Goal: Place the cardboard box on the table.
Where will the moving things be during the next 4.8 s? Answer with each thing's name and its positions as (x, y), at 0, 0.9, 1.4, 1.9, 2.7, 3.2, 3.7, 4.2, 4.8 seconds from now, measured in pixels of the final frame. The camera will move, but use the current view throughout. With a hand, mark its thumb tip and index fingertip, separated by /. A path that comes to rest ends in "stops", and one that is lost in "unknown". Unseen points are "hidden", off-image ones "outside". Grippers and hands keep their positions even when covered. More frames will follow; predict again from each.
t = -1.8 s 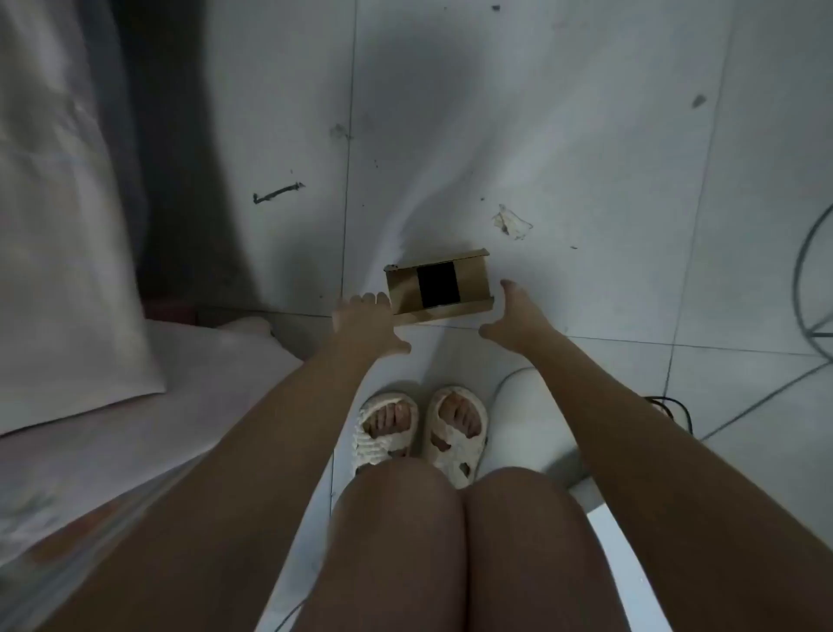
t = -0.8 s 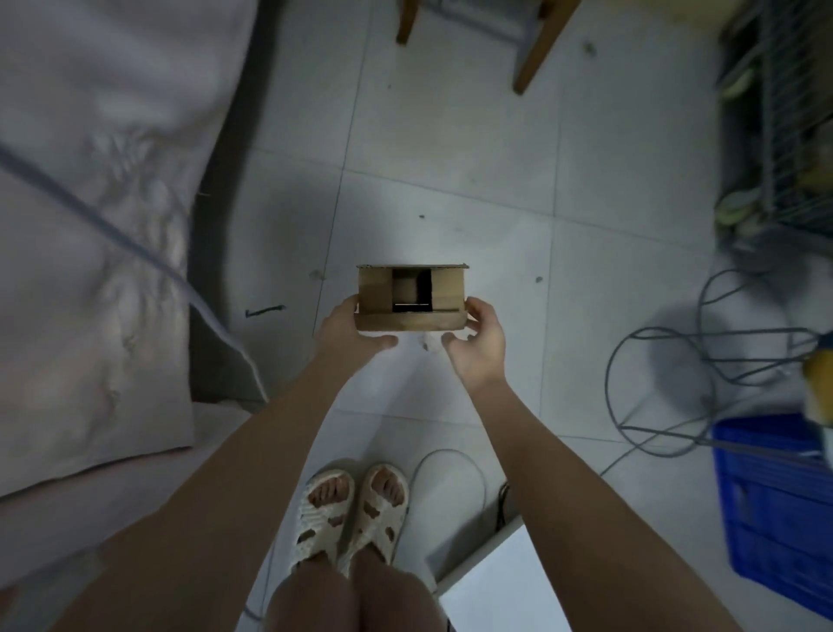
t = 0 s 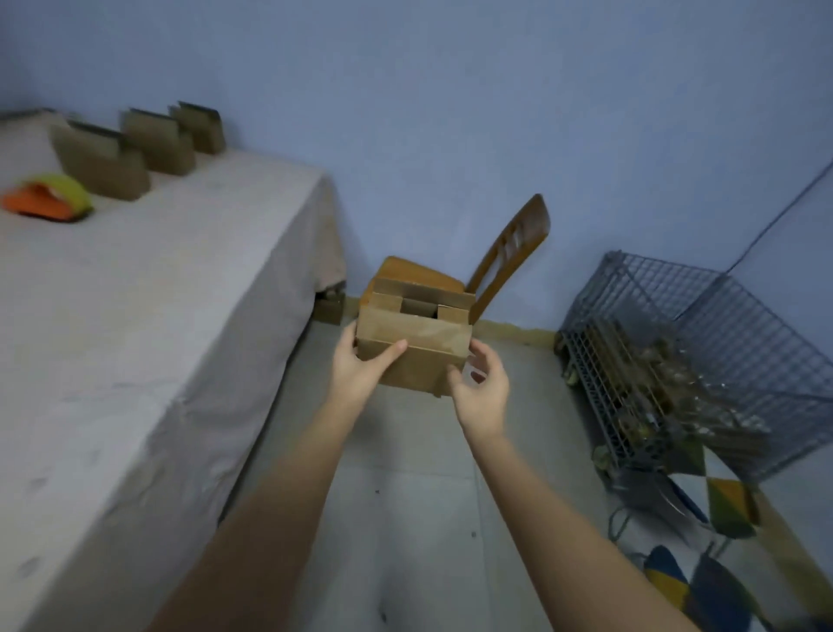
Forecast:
small brown cardboard box: (415, 336) outside (518, 13) (388, 59) (378, 103) (351, 153) (316, 156) (308, 150) (276, 147)
left hand: (406, 345)/(381, 321) outside (471, 13)/outside (332, 65)/(299, 18) (343, 109)/(325, 84) (330, 152)/(313, 140) (297, 156)/(287, 148) (294, 148)/(283, 144) (273, 150)/(259, 145)
right hand: (449, 366)/(463, 340) outside (604, 76)/(647, 11) (429, 92)/(466, 51) (403, 125)/(423, 105) (370, 166)/(380, 155) (335, 160)/(342, 156) (328, 156)/(330, 149) (296, 150)/(292, 141)

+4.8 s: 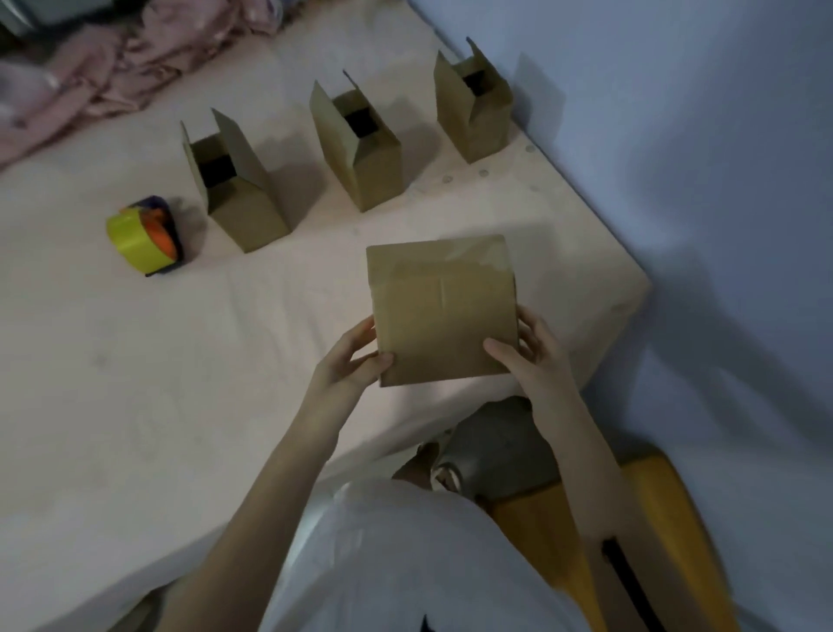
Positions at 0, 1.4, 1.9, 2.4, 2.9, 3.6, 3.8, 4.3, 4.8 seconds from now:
small brown cardboard box: (442, 311) (479, 203) (443, 204) (429, 202) (427, 218) (420, 200) (417, 194) (420, 196) (431, 220)
left hand: (387, 353)/(383, 313) (484, 206)/(470, 174) (448, 224)/(425, 206) (435, 277)/(430, 262) (444, 291)/(440, 281) (452, 287)/(436, 273) (449, 282)/(429, 266) (435, 287)/(428, 274) (431, 296)/(434, 279)
right hand: (482, 342)/(505, 304) (559, 184)/(557, 148) (509, 208)/(514, 179) (509, 243)/(508, 226) (525, 265)/(516, 248) (525, 243)/(511, 246) (515, 234)/(503, 231) (514, 243)/(508, 229) (541, 245)/(509, 226)

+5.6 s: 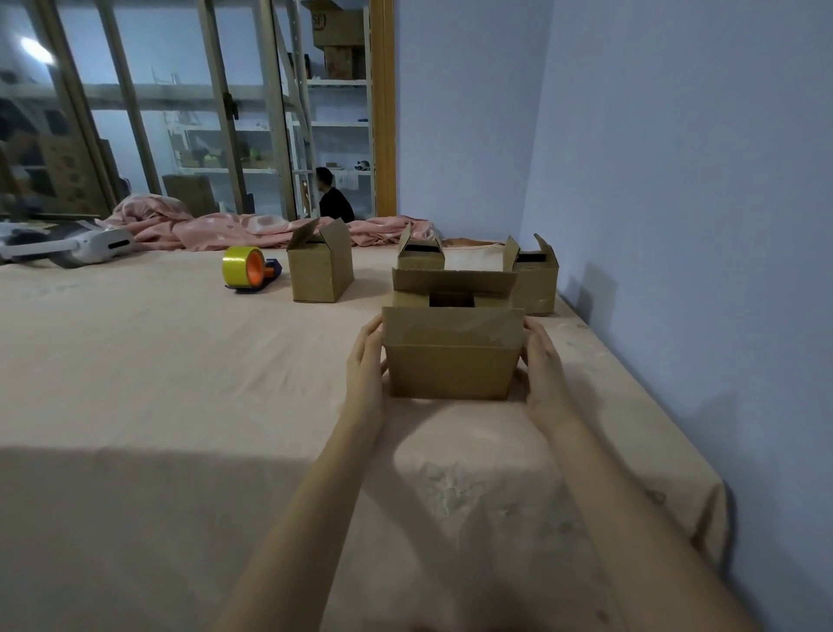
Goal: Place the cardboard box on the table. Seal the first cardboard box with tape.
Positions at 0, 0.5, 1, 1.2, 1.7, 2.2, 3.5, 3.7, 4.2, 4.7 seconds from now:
small brown cardboard box: (453, 343) (419, 347) (427, 358) stops
orange and blue tape dispenser with yellow tape: (250, 268) (250, 268) (250, 268) (250, 268) (250, 268) (247, 269) (268, 188) (368, 178) (503, 169) (507, 183)
left hand: (383, 321)/(392, 312) (337, 317)/(349, 312) (261, 317)/(257, 304) (233, 322)/(231, 308) (226, 293)/(213, 279) (237, 277)/(235, 268) (214, 201)/(236, 218) (307, 177)/(311, 177) (448, 170)/(424, 191) (449, 176)/(452, 233)
right hand: (515, 323)/(502, 312) (477, 313)/(444, 323) (246, 326)/(244, 321) (230, 310)/(233, 296) (245, 298)/(254, 284) (245, 280)/(256, 271) (288, 191)/(300, 184) (373, 189)/(384, 174) (535, 214)/(533, 163) (494, 193)/(504, 148)

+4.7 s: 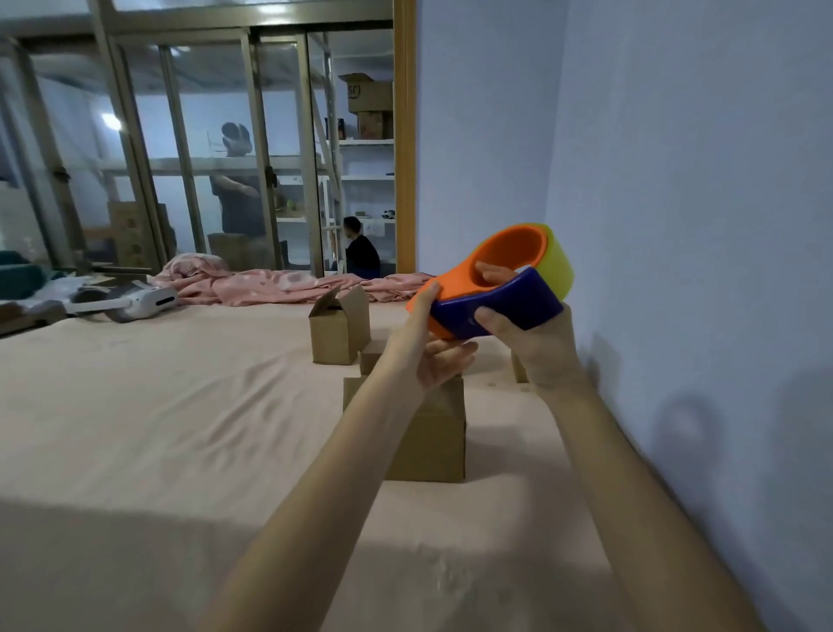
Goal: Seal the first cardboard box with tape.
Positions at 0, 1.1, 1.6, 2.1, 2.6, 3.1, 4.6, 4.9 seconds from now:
small brown cardboard box: (423, 424) (448, 423) (438, 426) (417, 427) stops
orange and blue tape dispenser with yellow tape: (497, 285) (513, 307) (473, 330) (465, 334) (461, 335) (454, 337) (441, 345) (442, 344)
left hand: (443, 285)/(451, 324) (442, 383)/(424, 348) (414, 369)/(398, 352) (407, 332)/(415, 353) (400, 341)/(410, 350) (400, 340)/(401, 359) (379, 374)/(389, 382) (378, 367)/(387, 383)
right hand: (477, 308)/(488, 268) (514, 284)/(539, 281) (478, 304)/(499, 310) (471, 311)/(493, 315) (467, 309)/(486, 315) (458, 309)/(476, 319) (432, 318)/(461, 319) (437, 315)/(465, 320)

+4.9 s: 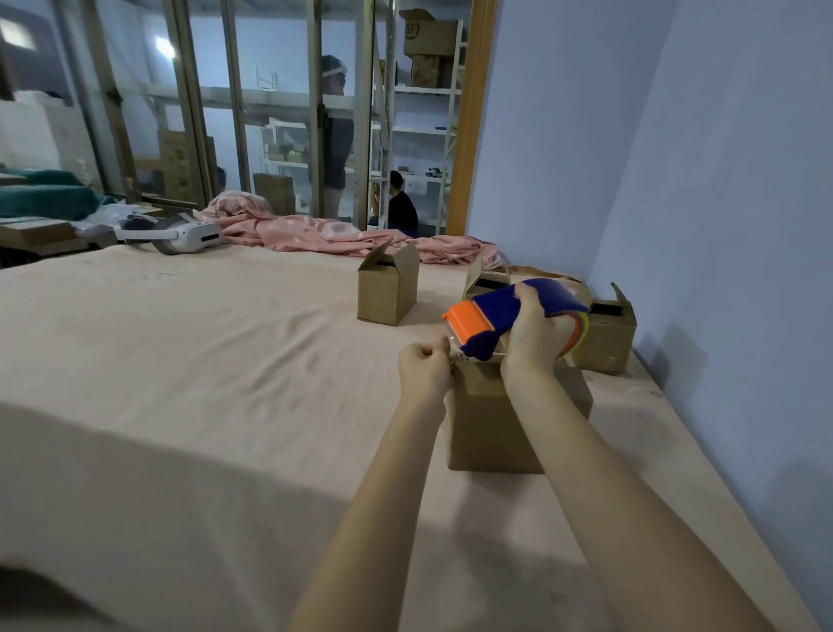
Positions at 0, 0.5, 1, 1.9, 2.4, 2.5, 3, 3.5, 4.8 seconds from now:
small brown cardboard box: (501, 418) (501, 418) (501, 418) (501, 418) (501, 418) (501, 418) (501, 418) (501, 418) (538, 438)
orange and blue tape dispenser with yellow tape: (514, 319) (535, 313) (536, 315) (538, 316) (530, 321) (531, 321) (526, 329) (552, 334) (570, 345)
left hand: (438, 336)/(448, 354) (471, 290)/(480, 314) (467, 317)/(479, 339) (453, 318)/(472, 346) (446, 340)/(467, 367) (446, 346)/(467, 375) (445, 360)/(467, 384) (462, 357)/(479, 382) (486, 367)/(484, 397)
right hand: (515, 286)/(543, 295) (557, 288)/(569, 304) (553, 282)/(573, 299) (552, 285)/(572, 293) (535, 285)/(557, 288) (527, 287)/(545, 292) (518, 291)/(529, 294) (543, 295)/(569, 298) (559, 311)/(591, 310)

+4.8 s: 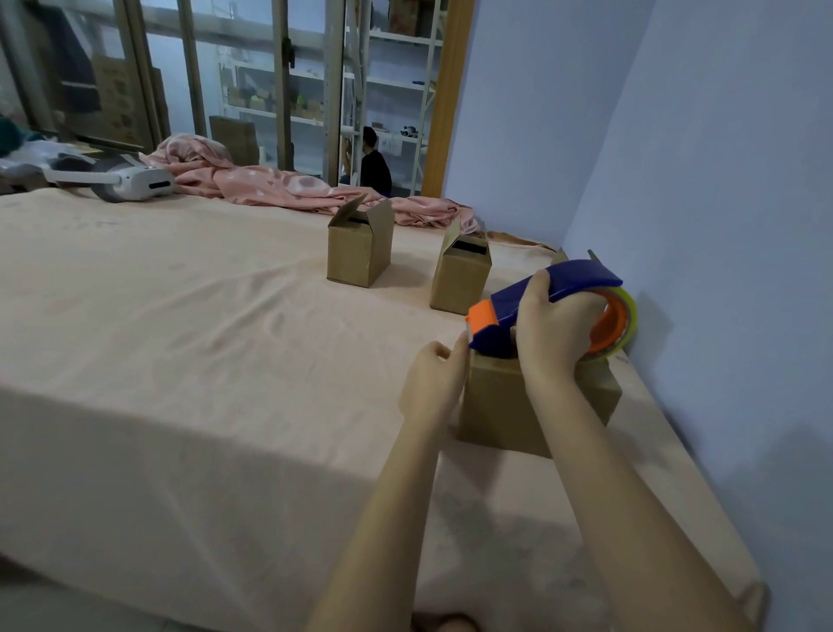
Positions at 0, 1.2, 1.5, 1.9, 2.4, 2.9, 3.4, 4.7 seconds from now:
small brown cardboard box: (518, 401) (527, 397) (529, 396) (528, 385) (567, 386) (565, 403) stops
orange and blue tape dispenser with yellow tape: (551, 309) (548, 308) (550, 303) (608, 278) (651, 275) (572, 288) (578, 288) (586, 284)
left hand: (463, 330)/(460, 361) (513, 358)/(497, 330) (515, 357)/(500, 324) (495, 353)/(471, 315) (539, 365)/(499, 304) (525, 348)/(527, 349) (526, 302)/(521, 302) (489, 338)/(504, 350)
right hand: (542, 272)/(574, 273) (541, 270)/(562, 271) (548, 264)/(567, 263) (622, 230)/(629, 237) (666, 233)/(676, 239) (595, 244)/(584, 249) (609, 248)/(597, 249) (589, 240)/(600, 241)

